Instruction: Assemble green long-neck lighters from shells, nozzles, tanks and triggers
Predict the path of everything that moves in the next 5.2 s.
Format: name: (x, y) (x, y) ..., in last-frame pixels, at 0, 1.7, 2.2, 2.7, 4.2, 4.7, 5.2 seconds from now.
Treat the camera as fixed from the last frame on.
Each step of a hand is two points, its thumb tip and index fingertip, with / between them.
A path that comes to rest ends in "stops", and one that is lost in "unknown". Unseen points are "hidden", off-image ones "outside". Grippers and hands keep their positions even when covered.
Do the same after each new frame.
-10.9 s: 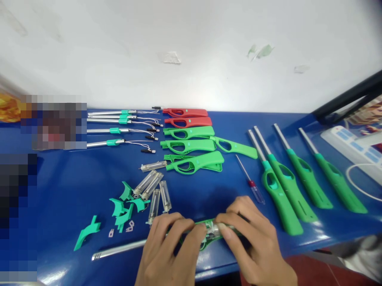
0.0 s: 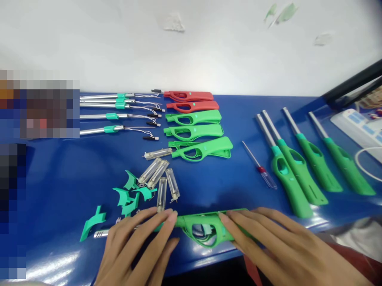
green long-neck lighter: (186, 226) (189, 226) (190, 228) (196, 241) (188, 248) (184, 240) (177, 240)
right hand: (267, 258)/(224, 227) (252, 237)/(218, 220) (244, 231)/(218, 219) (246, 243)/(234, 215) (227, 256)/(212, 230) (216, 221)/(207, 222) (259, 170)/(258, 163)

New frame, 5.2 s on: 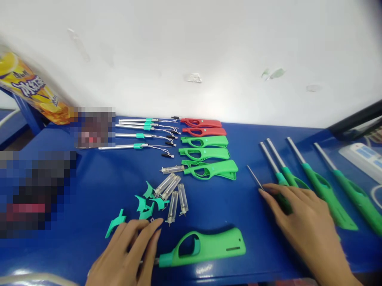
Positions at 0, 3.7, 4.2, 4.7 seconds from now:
green long-neck lighter: (185, 251) hidden (199, 250) (200, 249)
small screwdriver with red and clear handle: (263, 189) hidden (246, 241) (252, 248)

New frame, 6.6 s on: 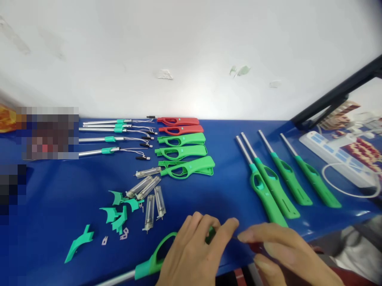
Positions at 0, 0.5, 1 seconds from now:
left hand: (220, 241)/(234, 219) (209, 238)/(233, 219) (211, 245)/(231, 218)

